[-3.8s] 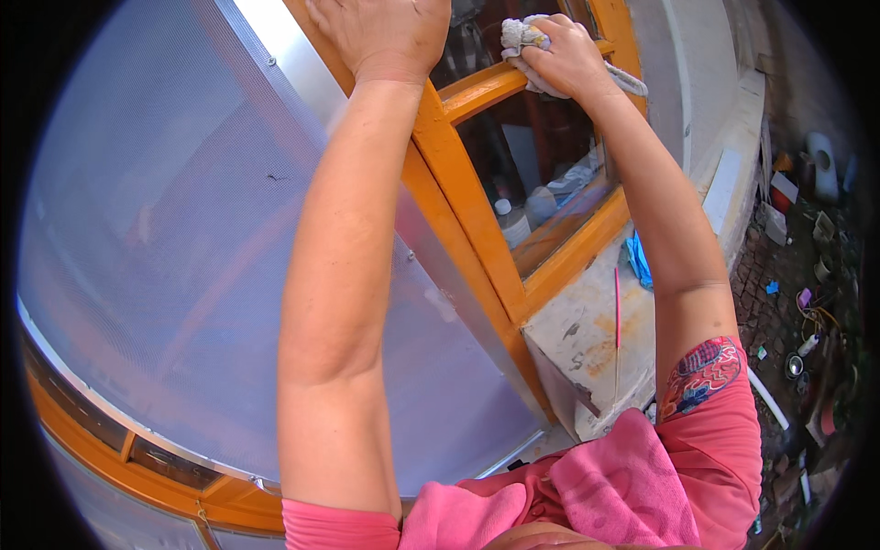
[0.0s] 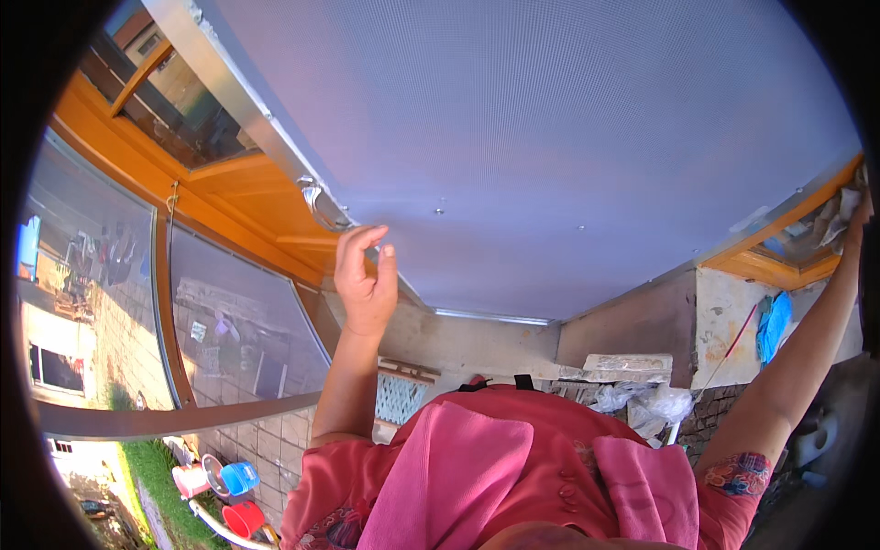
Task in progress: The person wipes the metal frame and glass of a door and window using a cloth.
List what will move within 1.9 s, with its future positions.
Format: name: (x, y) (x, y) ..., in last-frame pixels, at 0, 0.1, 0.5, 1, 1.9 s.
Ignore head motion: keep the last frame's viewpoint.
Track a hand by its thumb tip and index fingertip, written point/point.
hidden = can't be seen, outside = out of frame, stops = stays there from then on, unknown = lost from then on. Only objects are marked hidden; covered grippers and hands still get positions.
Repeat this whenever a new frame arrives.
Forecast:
left hand: (382, 247)/(377, 230) (343, 243)/(330, 224) (294, 193)/(297, 167) (257, 160)/(290, 136) (306, 85)/(305, 72)

